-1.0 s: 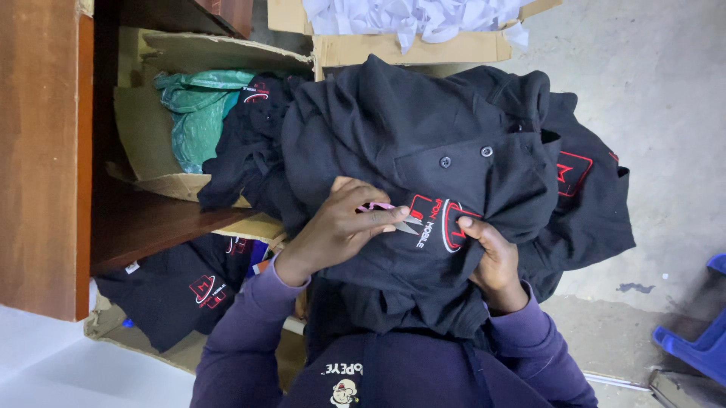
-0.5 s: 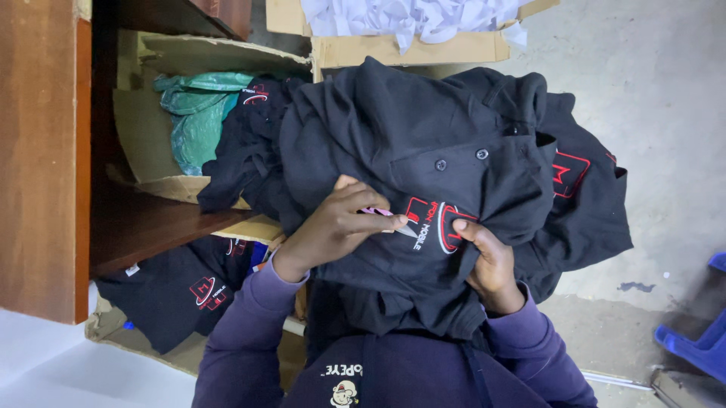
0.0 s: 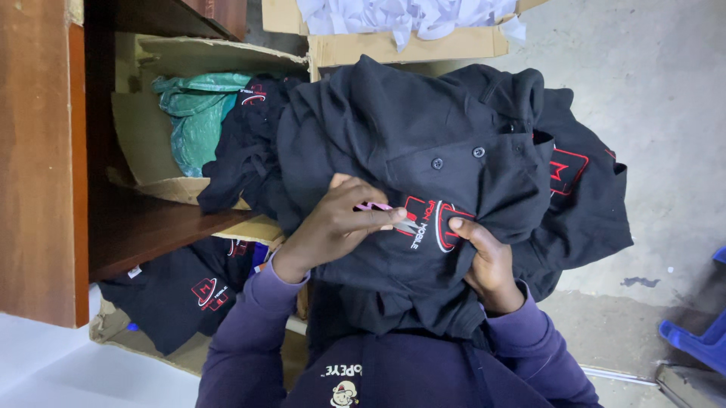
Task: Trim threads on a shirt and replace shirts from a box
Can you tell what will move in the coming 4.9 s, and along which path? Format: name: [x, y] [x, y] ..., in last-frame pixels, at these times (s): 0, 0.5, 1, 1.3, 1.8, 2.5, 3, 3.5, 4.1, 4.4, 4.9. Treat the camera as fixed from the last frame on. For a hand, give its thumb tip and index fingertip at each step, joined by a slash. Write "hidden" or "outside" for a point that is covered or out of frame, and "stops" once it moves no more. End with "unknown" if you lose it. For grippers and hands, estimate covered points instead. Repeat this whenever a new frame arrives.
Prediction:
pink thread snips: [391, 216] [388, 221] [399, 210] [407, 207] [390, 142] [429, 216] [415, 208] [417, 205] [416, 206] [417, 208] [418, 248]
left hand: [391, 229]/[404, 225] [390, 236]/[398, 235] [396, 222]/[412, 217] [410, 224]/[422, 208] [399, 167]/[405, 145] [430, 233]/[434, 216] [415, 221]/[417, 208] [417, 216]/[420, 205] [416, 216]/[418, 206] [414, 219]/[418, 206] [420, 264]/[422, 248]
right hand: [471, 238]/[471, 216] [472, 234]/[469, 220] [454, 231]/[457, 212] [442, 245]/[440, 230] [462, 231]/[453, 221] [486, 236]/[476, 225] [479, 231]/[466, 217] [483, 232]/[466, 229] [483, 232]/[466, 230] [479, 232]/[467, 214] [477, 225]/[481, 193]

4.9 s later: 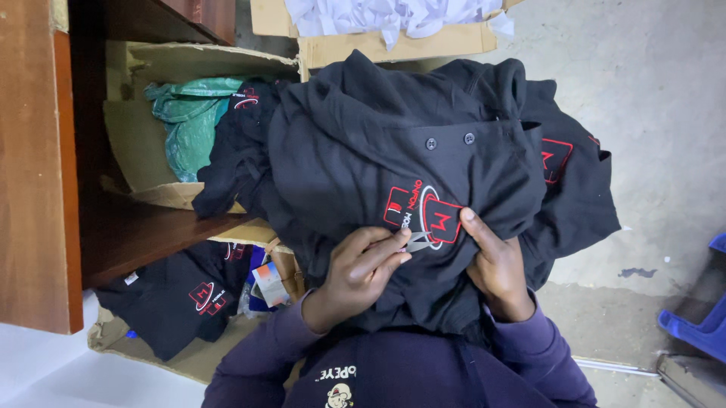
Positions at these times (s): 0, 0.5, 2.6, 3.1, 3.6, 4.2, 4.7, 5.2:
pink thread snips: [406, 243] [406, 243] outside [248, 257] [252, 193] [254, 167] [203, 159] outside
black polo shirt with red logo: [406, 177] [406, 179] [321, 130] [425, 156] [404, 195] [418, 187] stops
left hand: [408, 259]/[410, 242] [407, 258]/[409, 244] [64, 186]/[30, 146] [293, 298]/[326, 258] [397, 280]/[432, 261] [284, 158]/[277, 156] [249, 168]/[249, 154] [41, 184]/outside
right hand: [465, 218]/[469, 187] [465, 219]/[469, 187] [459, 70]/[445, 38] [574, 15]/[589, 5] [499, 190]/[518, 115] [461, 227]/[449, 160] [482, 205]/[511, 185] [494, 208]/[484, 180]

